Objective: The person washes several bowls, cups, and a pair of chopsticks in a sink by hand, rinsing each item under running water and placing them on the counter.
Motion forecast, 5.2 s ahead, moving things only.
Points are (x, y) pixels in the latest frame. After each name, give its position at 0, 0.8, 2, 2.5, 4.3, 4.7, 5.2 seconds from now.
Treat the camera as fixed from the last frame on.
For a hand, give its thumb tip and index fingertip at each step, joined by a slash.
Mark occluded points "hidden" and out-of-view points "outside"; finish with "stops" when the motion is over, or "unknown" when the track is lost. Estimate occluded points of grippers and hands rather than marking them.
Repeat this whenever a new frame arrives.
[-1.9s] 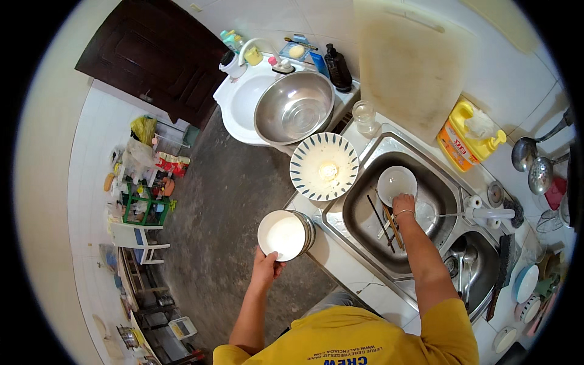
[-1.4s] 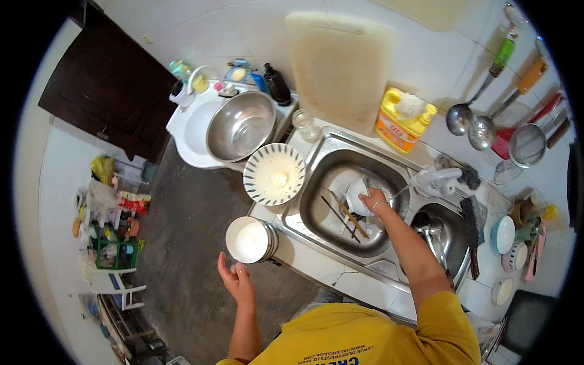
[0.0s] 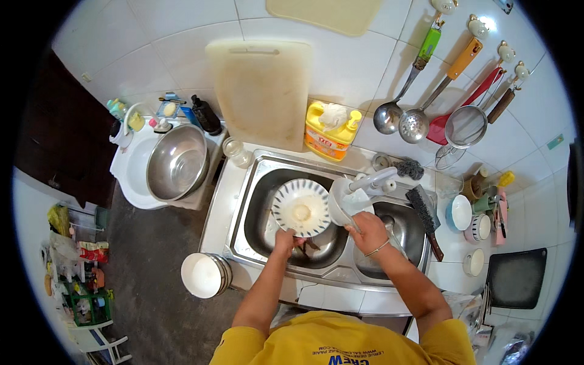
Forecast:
white bowl: (345, 202) (329, 210) (320, 215) (321, 223) (320, 211) (328, 214) (343, 213)
large blue-striped bowl: (301, 208) (322, 200) stops
gray dishcloth: (355, 203) (332, 215) (312, 232) (319, 233) hidden hidden hidden
left hand: (295, 231)/(295, 225) (313, 215)/(318, 216) (301, 214)/(305, 213) (303, 219)/(310, 221) (297, 210)/(305, 206) (302, 212)/(311, 208) (337, 211)/(335, 194)
right hand: (349, 229)/(354, 225) (322, 235)/(325, 230) (309, 239)/(309, 234) (321, 246)/(322, 243) (337, 203)/(340, 189) (350, 202)/(342, 198) (346, 214)/(348, 208)

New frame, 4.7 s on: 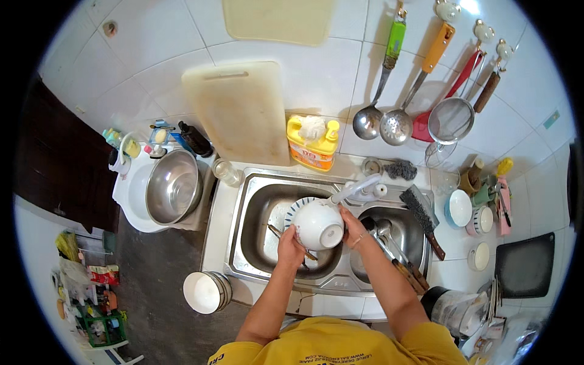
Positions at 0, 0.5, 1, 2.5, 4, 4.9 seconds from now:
white bowl: (318, 224) (333, 223) (324, 219) (321, 220) (313, 225) (321, 224)
left hand: (292, 225)/(301, 221) (326, 222)/(323, 204) (297, 218)/(312, 215) (306, 221)/(310, 220) (303, 223)/(309, 224) (295, 224)/(305, 218)
right hand: (339, 210)/(332, 207) (337, 223)/(338, 216) (345, 206)/(338, 206) (328, 202)/(325, 194) (316, 218)/(319, 202) (339, 213)/(337, 204)

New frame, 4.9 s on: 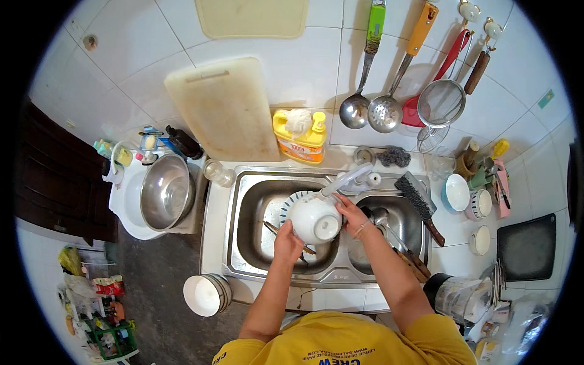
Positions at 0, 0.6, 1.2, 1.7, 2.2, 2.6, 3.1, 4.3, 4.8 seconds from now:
white bowl: (316, 218) (319, 208) (312, 221) (309, 217) (318, 214) (287, 215) (206, 219) stops
bunch of chopsticks: (277, 232) (277, 232) (277, 232) (277, 232) (277, 232) (277, 232) (277, 232) (289, 242) (274, 234)
gray dishcloth: hidden (316, 222) (323, 227) (339, 202) (346, 203) stops
left hand: (290, 219)/(299, 213) (307, 211)/(306, 206) (299, 220)/(301, 217) (297, 224)/(309, 222) (306, 228)/(297, 208) (278, 233)/(266, 217) (220, 230)/(222, 227) (284, 246)/(285, 246) (279, 236)/(290, 247)
right hand: (334, 205)/(331, 197) (316, 239)/(310, 230) (338, 234)/(328, 228) (340, 213)/(341, 202) (335, 212)/(333, 215) (320, 210)/(315, 200) (326, 206)/(321, 204) (309, 253)/(309, 250) (288, 257)/(289, 255)

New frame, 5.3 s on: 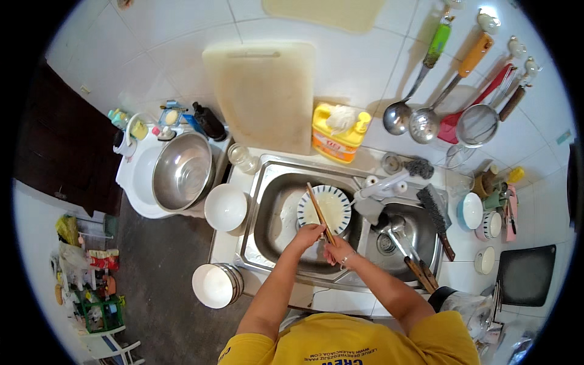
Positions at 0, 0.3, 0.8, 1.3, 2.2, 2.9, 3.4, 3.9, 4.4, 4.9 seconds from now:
bunch of chopsticks: (320, 214) (370, 222) (358, 221) (368, 254) (357, 245) (367, 256) (364, 261) (359, 247) (370, 237) (356, 230)
gray dishcloth: (369, 209) (369, 209) (364, 205) (343, 209) (342, 210) (353, 202) (349, 205) (346, 210) (330, 226) (329, 225)
left hand: (324, 224)/(325, 232) (351, 216)/(356, 218) (338, 231)/(339, 235) (345, 246)/(345, 248) (324, 247)/(325, 253) (330, 254)/(318, 235) (332, 257)/(331, 262) (327, 253)/(329, 258) (338, 244)/(338, 251) (328, 243)/(327, 247)
right hand: (325, 244)/(324, 246) (344, 240)/(340, 242) (366, 215)/(370, 209) (342, 214)/(345, 212) (345, 197)/(338, 201) (359, 186)/(356, 192) (347, 196)/(346, 198) (353, 191)/(350, 199) (348, 212)/(341, 213) (332, 206)/(331, 211)

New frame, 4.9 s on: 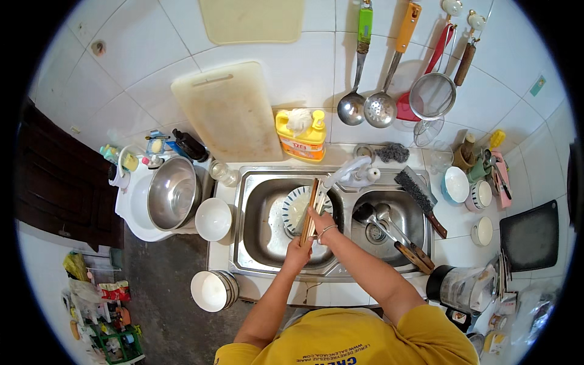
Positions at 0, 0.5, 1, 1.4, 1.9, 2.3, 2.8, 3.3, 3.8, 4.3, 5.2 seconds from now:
bunch of chopsticks: (313, 214) (314, 212) (318, 224) (316, 226) (350, 196) (357, 197) (356, 203) (344, 207) (347, 214) (341, 242) (359, 213)
gray dishcloth: (312, 222) (323, 204) (319, 211) (332, 199) (349, 194) (354, 198) (357, 201) (342, 206) (351, 211) (343, 213) (362, 209)
left hand: (313, 238)/(312, 242) (315, 236)/(317, 237) (316, 240)/(318, 250) (301, 238)/(303, 241) (305, 199)/(312, 196) (314, 194)/(320, 188) (315, 195)/(321, 196) (297, 192)/(306, 198) (297, 203)/(312, 204) (291, 226)/(301, 228) (318, 197)/(326, 205)
right hand: (313, 203)/(314, 208) (329, 200)/(324, 194) (320, 204)/(320, 202) (336, 190)/(335, 192) (353, 191)/(352, 187) (358, 197)/(362, 188) (363, 197)/(361, 192) (350, 203)/(345, 199) (356, 206)/(348, 207) (356, 208)/(336, 205) (368, 209)/(363, 206)

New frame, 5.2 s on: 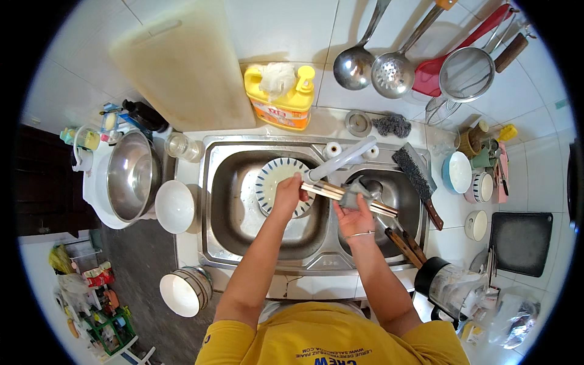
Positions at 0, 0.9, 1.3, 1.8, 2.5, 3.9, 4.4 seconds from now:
bunch of chopsticks: (349, 198) (306, 199) (302, 212) (300, 203) (305, 205) (348, 229) (302, 209)
gray dishcloth: (354, 195) (304, 194) (315, 181) (332, 176) stops
left hand: (299, 176)/(308, 185) (297, 230)/(293, 225) (298, 236)/(301, 239) (293, 237)/(297, 239) (298, 242)/(291, 240) (299, 216)/(293, 204) (311, 217)/(303, 216)
right hand: (360, 195)/(354, 191) (302, 188)/(307, 178) (307, 185)/(307, 186) (328, 194)/(336, 173) (319, 172)/(312, 177) (373, 218)/(369, 222) (357, 223)/(359, 206)

